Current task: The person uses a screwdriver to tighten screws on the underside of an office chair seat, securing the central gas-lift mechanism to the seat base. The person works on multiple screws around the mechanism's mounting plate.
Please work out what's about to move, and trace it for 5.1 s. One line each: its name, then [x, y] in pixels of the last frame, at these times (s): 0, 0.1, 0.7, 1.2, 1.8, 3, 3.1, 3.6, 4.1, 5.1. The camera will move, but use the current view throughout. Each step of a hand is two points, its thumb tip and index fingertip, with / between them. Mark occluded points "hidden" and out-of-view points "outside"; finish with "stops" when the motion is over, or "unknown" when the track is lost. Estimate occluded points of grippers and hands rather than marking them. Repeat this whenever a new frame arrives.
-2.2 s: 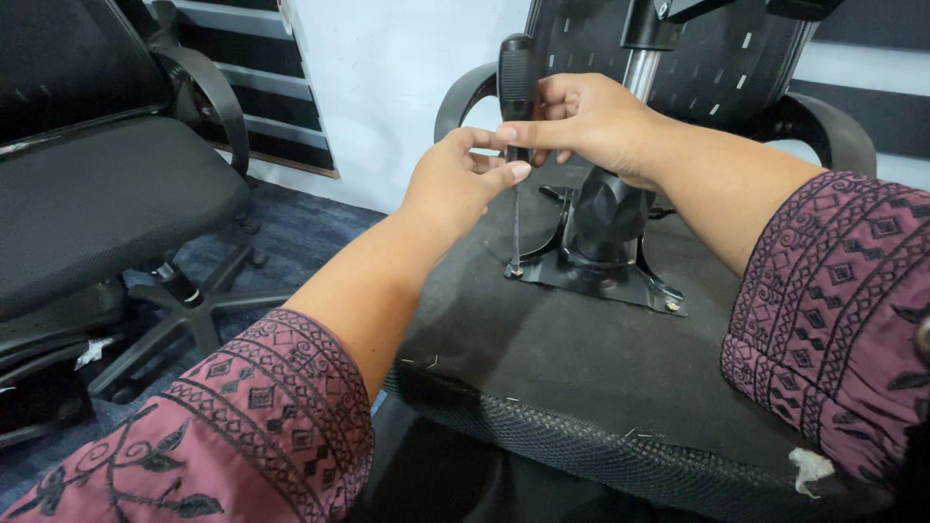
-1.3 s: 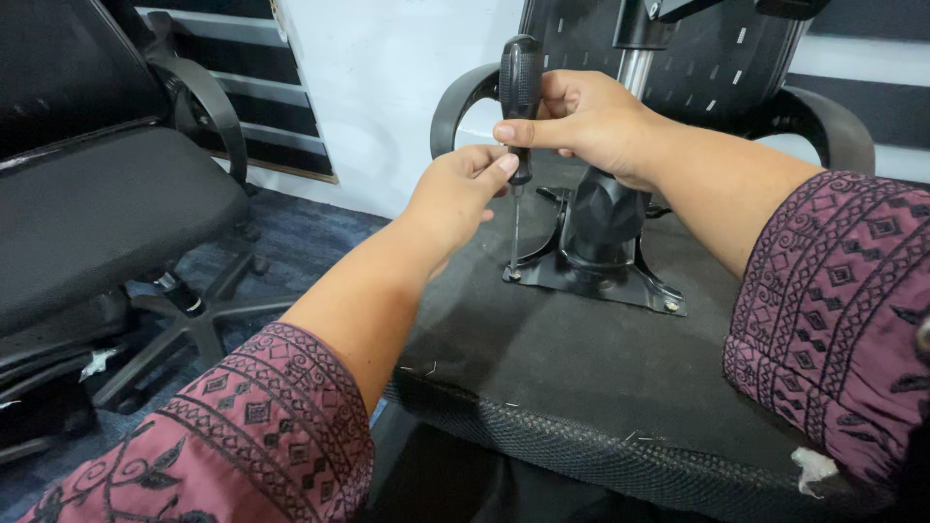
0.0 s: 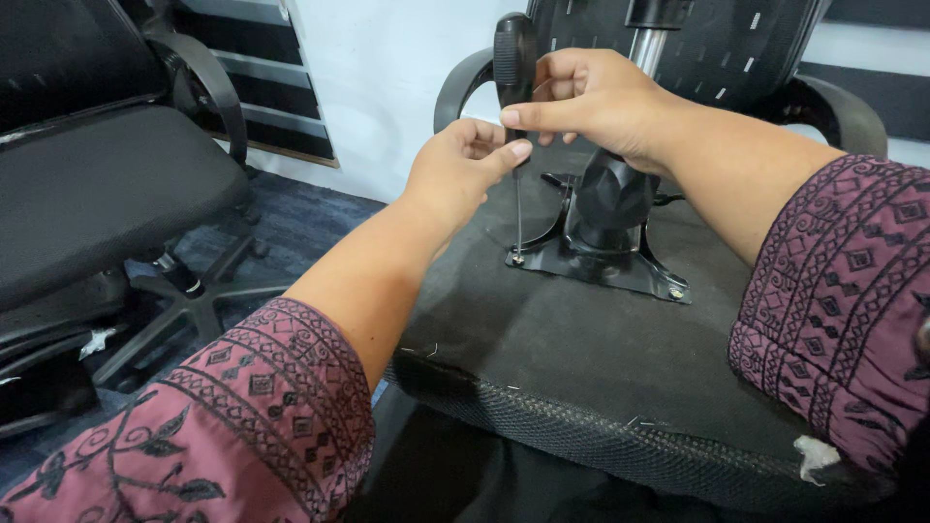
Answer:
left hand: [526, 148]/[510, 145] [527, 151]/[507, 145] [526, 152]/[514, 150] [527, 155]/[510, 149] [528, 213]/[520, 187] [516, 260]/[521, 241] [512, 243]/[518, 209] [538, 152]/[510, 125] [545, 150]/[512, 125] [537, 151]/[517, 127]
right hand: [514, 120]/[516, 105] [515, 118]/[518, 95] [512, 117]/[516, 96] [519, 108]/[514, 84] [522, 111]/[516, 96] [521, 109]/[523, 101] [519, 111]/[523, 106] [512, 117]/[518, 95] stops

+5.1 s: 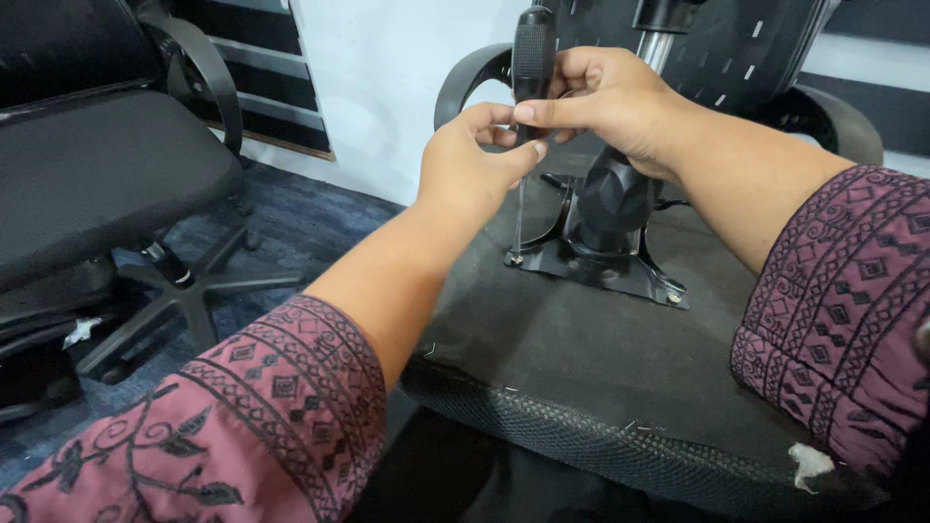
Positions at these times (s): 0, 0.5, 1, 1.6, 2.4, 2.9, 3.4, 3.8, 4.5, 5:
left hand: [541, 148]/[522, 123] [545, 159]/[523, 140] [511, 241]/[517, 235] [517, 240]/[519, 234] [540, 216]/[521, 198] [543, 155]/[526, 145] [545, 153]/[519, 144] [543, 151]/[514, 150] [528, 148]/[530, 140] [523, 149]/[526, 136]
right hand: [522, 115]/[520, 95] [526, 110]/[523, 92] [529, 107]/[524, 84] [529, 104]/[526, 84] [515, 136]/[523, 79] [522, 105]/[515, 74] [528, 110]/[527, 77] [530, 120]/[526, 82] [527, 129]/[522, 109] [526, 130]/[517, 101]

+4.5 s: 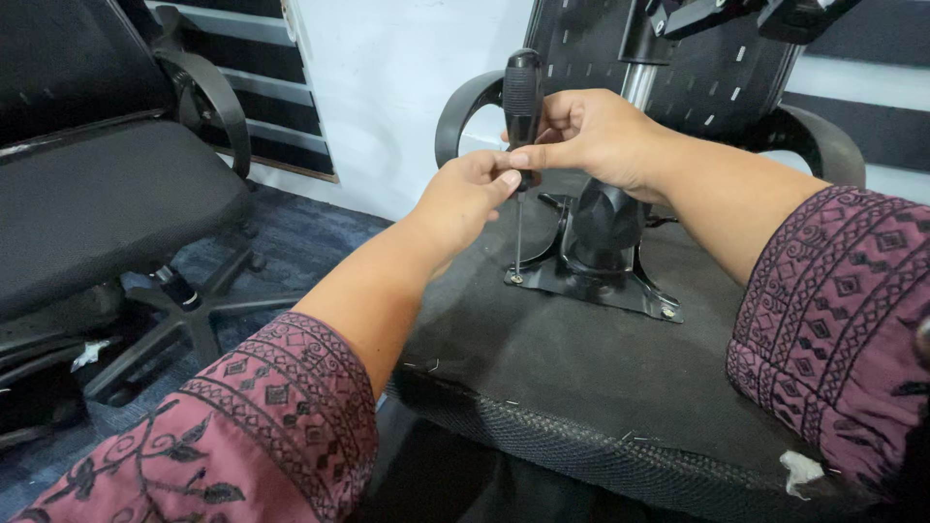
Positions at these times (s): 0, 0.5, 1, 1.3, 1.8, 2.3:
left hand: [522, 177]/[524, 170] [517, 178]/[520, 166] [529, 178]/[518, 173] [537, 183]/[517, 178] [506, 105]/[488, 97] [521, 120]/[509, 110]
right hand: [519, 161]/[515, 142] [519, 162]/[510, 135] [524, 158]/[514, 132] [523, 160]/[516, 119] [519, 160]/[518, 132] [515, 164]/[519, 149]

